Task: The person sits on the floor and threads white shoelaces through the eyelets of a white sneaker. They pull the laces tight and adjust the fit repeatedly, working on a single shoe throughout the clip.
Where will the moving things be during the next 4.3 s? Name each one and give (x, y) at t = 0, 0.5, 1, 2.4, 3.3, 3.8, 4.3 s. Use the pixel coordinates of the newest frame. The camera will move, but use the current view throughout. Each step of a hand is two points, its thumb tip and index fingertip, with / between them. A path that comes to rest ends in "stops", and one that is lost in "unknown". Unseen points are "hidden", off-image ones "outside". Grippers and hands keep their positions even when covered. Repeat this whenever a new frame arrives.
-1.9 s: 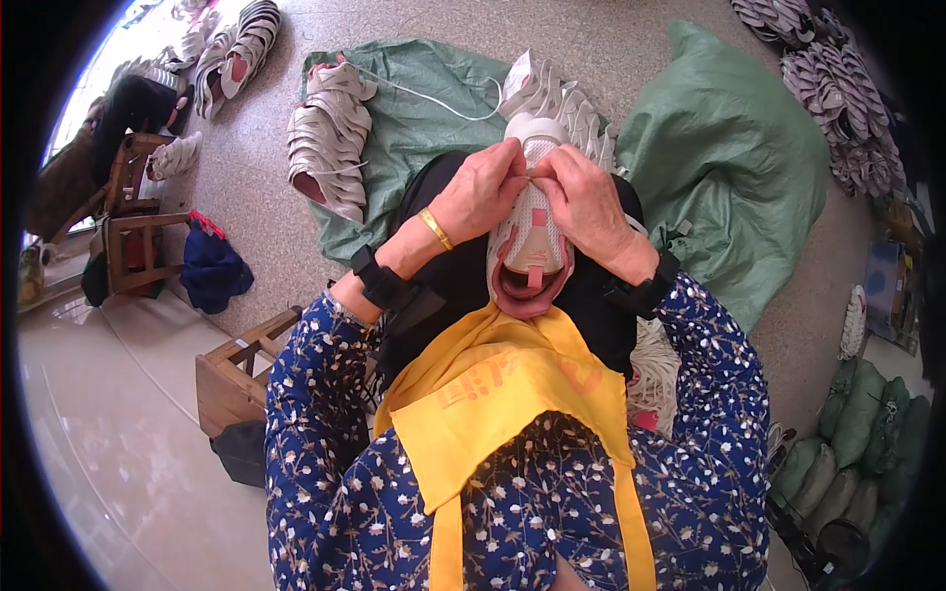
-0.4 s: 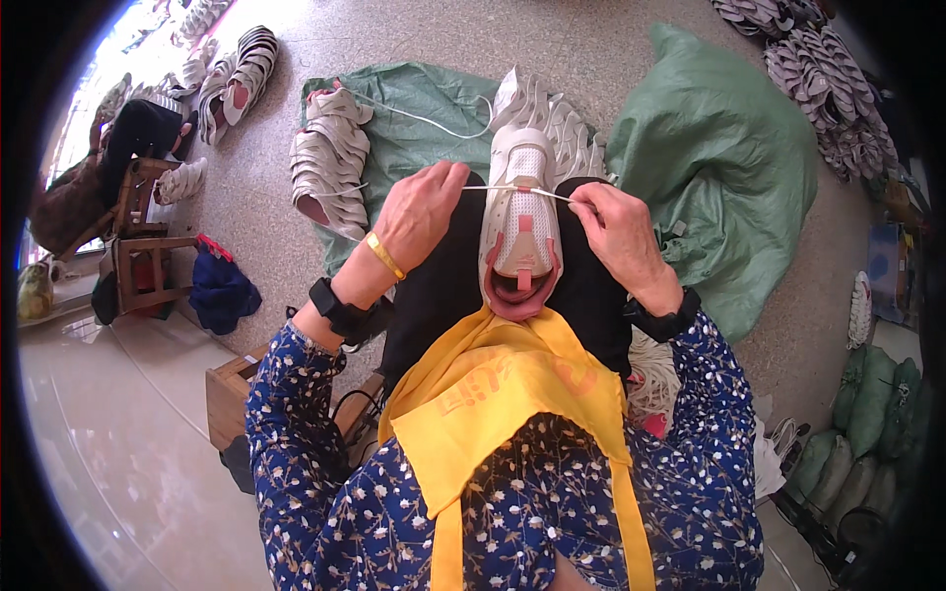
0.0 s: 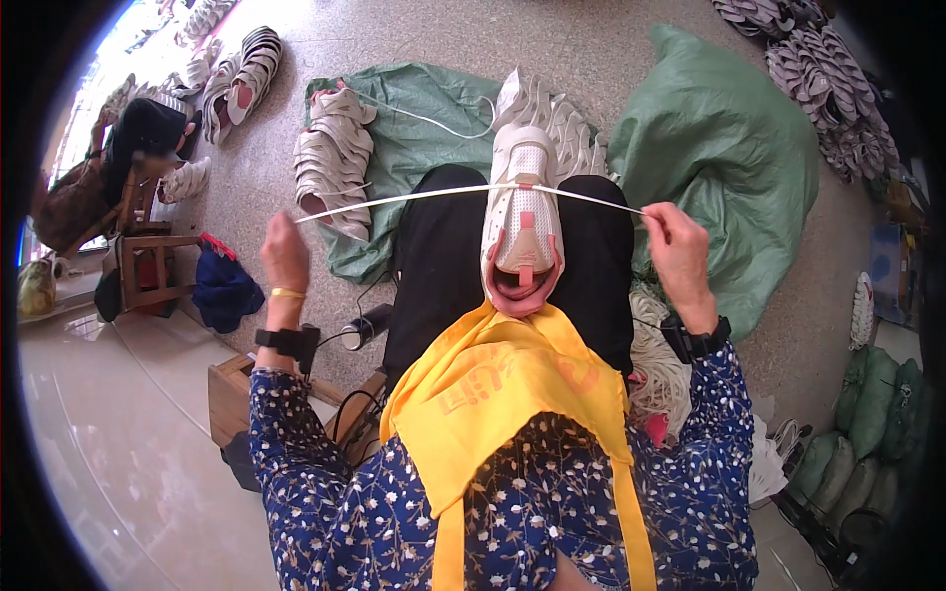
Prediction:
left hand: (290, 224)/(288, 221) (191, 295)/(190, 293) (196, 282)/(196, 286) (221, 249)/(221, 250) (473, 191)/(466, 193) (480, 191)/(473, 191) (487, 183)/(478, 186)
right hand: (649, 216)/(651, 214) (737, 255)/(733, 254) (771, 297)/(769, 296) (753, 256)/(747, 251) (559, 182)/(557, 165) (560, 183)/(555, 174) (549, 190)/(550, 183)

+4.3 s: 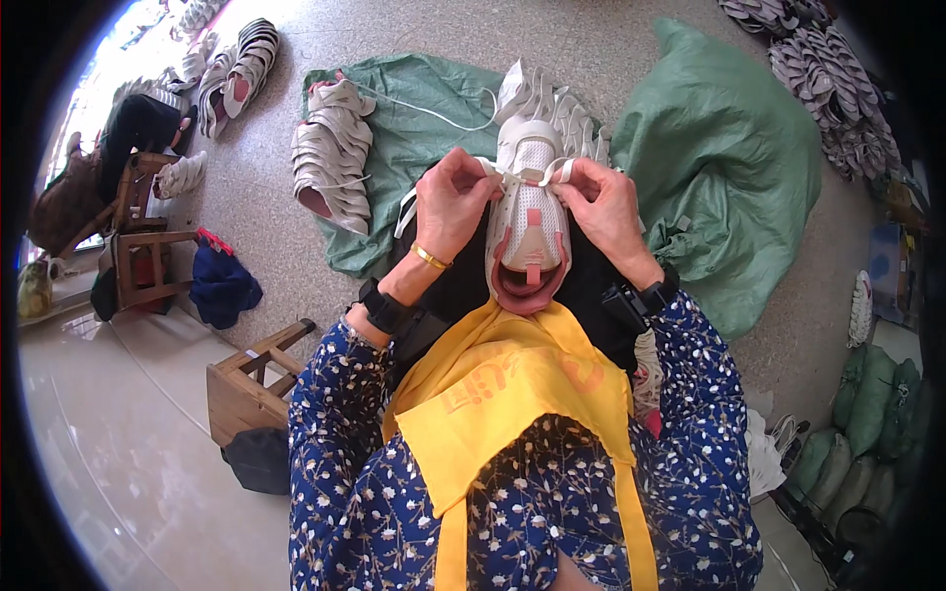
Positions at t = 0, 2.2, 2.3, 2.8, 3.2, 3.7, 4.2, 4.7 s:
white shoelace: (528, 179) (534, 180) (542, 181) (548, 184) (555, 192) (565, 194) (561, 181) (566, 184)
white and pink sneaker: (529, 220) (531, 217) (535, 217) (537, 218) (535, 216) (536, 205) (527, 195) (528, 199)
left hand: (492, 176)/(483, 179) (526, 188)/(505, 179) (540, 191)/(517, 178) (543, 192)/(533, 177) (548, 197)/(545, 183) (532, 210)/(538, 183) (545, 195)/(545, 168) (547, 199)/(543, 176)
right hand: (555, 184)/(556, 177) (557, 204)/(562, 185) (562, 204)/(564, 184) (566, 192)/(564, 179) (563, 194)/(562, 184) (557, 189)/(560, 187) (554, 180)/(560, 175) (553, 181)/(564, 172)

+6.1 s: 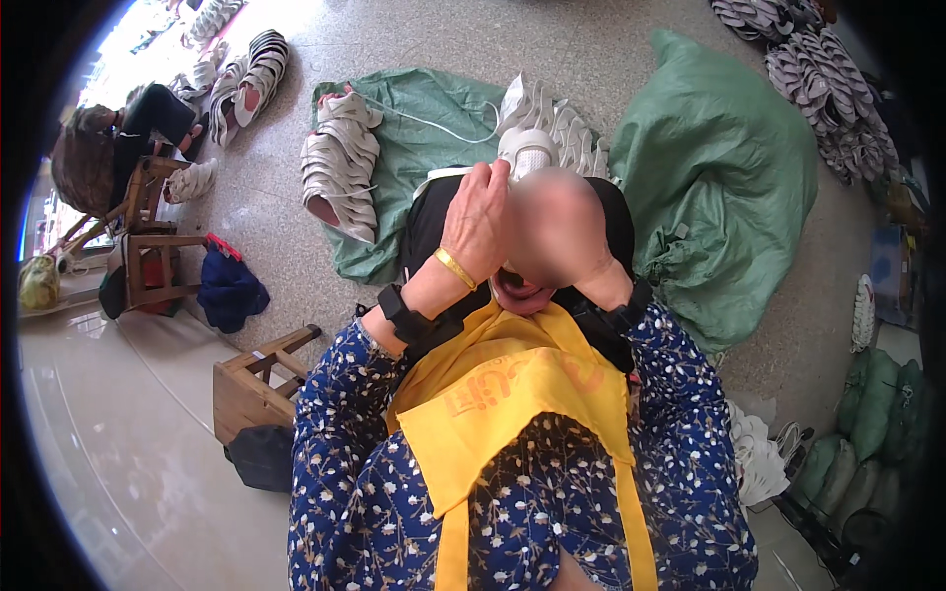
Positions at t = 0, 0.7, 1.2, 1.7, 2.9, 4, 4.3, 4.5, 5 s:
white shoelace: (510, 185) (523, 196) (517, 186) (516, 181) (560, 225) (555, 168) (549, 173) (548, 175) (543, 186)
left hand: (504, 204)/(504, 174) (505, 201)/(508, 183) (505, 196)/(509, 184) (510, 192)/(510, 182) (532, 218)/(535, 205) (550, 181)/(549, 189) (546, 183)/(543, 189) (546, 187)/(542, 191) (534, 207)/(529, 180)
right hand: (525, 201)/(531, 196) (525, 209)/(530, 200) (528, 204)/(531, 197) (525, 199)/(534, 194) (581, 263)/(588, 274) (563, 130)/(553, 135) (554, 165)/(552, 161) (549, 175)/(547, 169) (566, 158)/(564, 167)

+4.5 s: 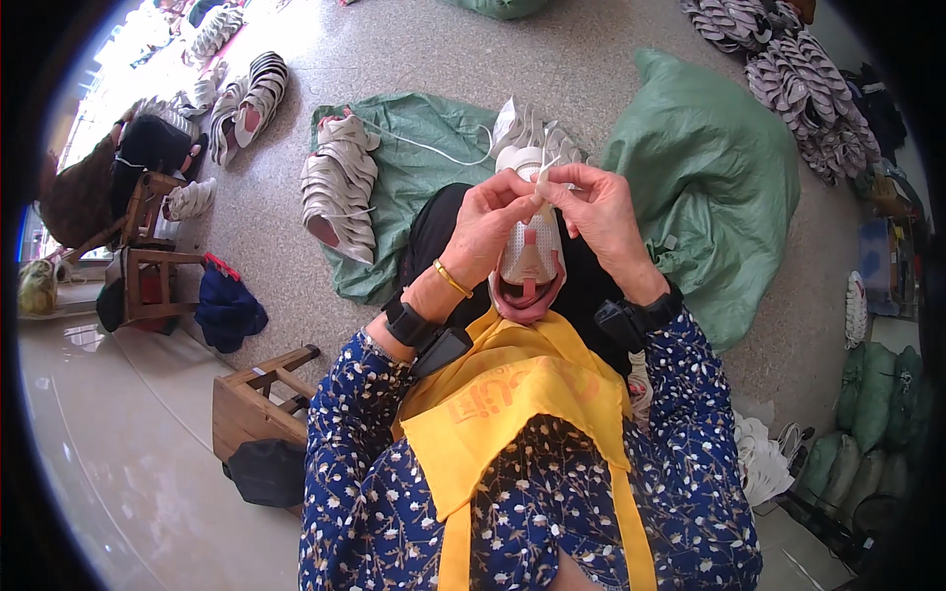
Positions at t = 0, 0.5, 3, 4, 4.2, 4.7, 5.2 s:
white shoelace: (541, 186) (536, 197) (562, 169) (516, 210) stops
left hand: (539, 197)/(536, 201) (528, 219)/(523, 193) (526, 183)/(521, 179) (361, 257)/(355, 263) (329, 261)/(323, 268) (492, 185)/(484, 176) (501, 196)/(496, 197)
right hand: (542, 185)/(540, 181) (557, 169)/(556, 178) unknown

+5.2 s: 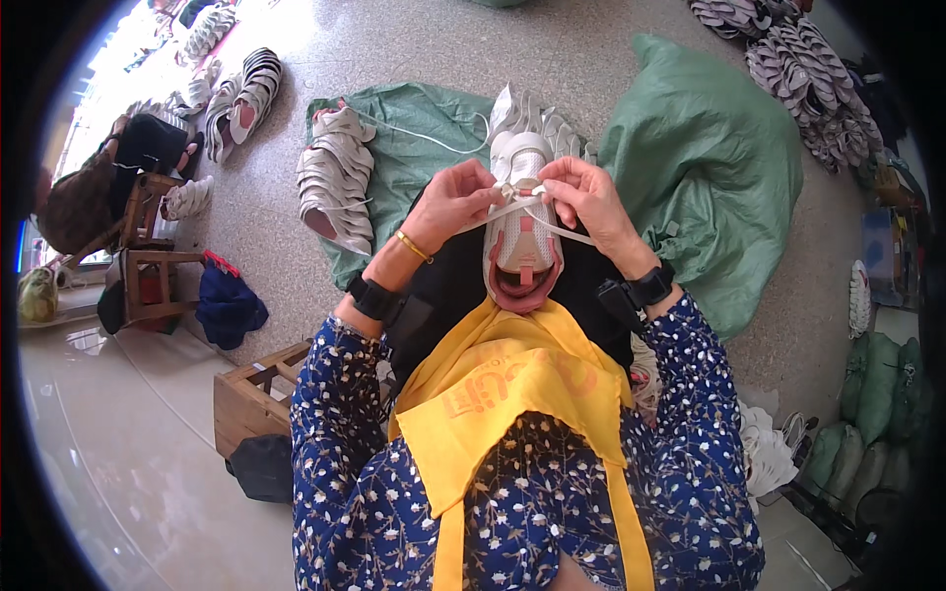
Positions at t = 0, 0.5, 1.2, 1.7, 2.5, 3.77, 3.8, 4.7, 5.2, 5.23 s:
white shoelace: (520, 201) (524, 205) (523, 204) (522, 201) (529, 200) (531, 202) (531, 202) (515, 202) (508, 177) (506, 178)
left hand: (499, 191)/(493, 191) (491, 189)/(485, 188) (493, 182)/(482, 176) (497, 184)/(490, 175) (494, 185)/(490, 177) (506, 211)/(492, 200) (502, 212)/(488, 201) (462, 191)/(444, 191) (478, 152)/(459, 155) (476, 153)/(458, 156)
right hand: (545, 179)/(542, 184) (543, 192)/(551, 192) (547, 187)/(554, 199) (552, 183)/(558, 190) (596, 238)/(603, 242) (546, 200)/(556, 183) (546, 200)/(556, 183) (547, 216)/(552, 213) (530, 202)/(532, 198) (529, 202)/(530, 196)

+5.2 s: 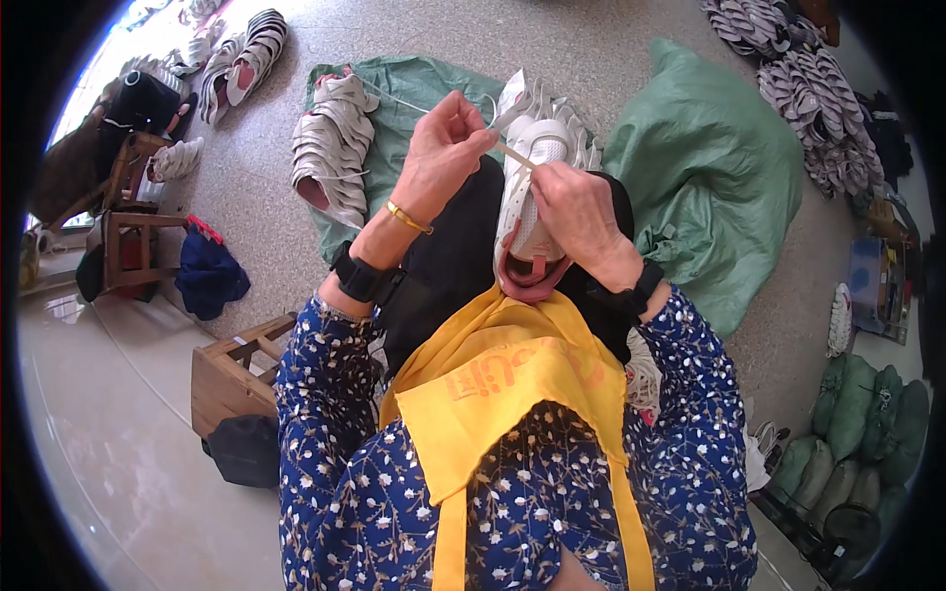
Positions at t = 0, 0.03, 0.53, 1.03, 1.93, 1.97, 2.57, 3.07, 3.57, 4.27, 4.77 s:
white shoelace: (522, 160) (521, 160) (517, 188) (533, 189) stops
left hand: (497, 131)/(478, 132) (496, 132)/(477, 132) (461, 194)/(448, 188) (453, 203)/(444, 200) (252, 226)/(246, 230) (244, 228)/(239, 232) (222, 220)/(216, 226) (221, 172)/(219, 178) (479, 211)/(471, 212) (493, 190)/(485, 189) (493, 188)/(488, 187)
right hand: (540, 187)/(541, 182) (538, 186)/(540, 180) (559, 208)/(562, 199) (587, 211)/(592, 211) (740, 284)/(738, 282) (742, 288)/(740, 287) (735, 301)/(734, 307) (729, 278)/(724, 268) (579, 233)/(573, 229) (573, 193)/(572, 188) (563, 190)/(569, 188)

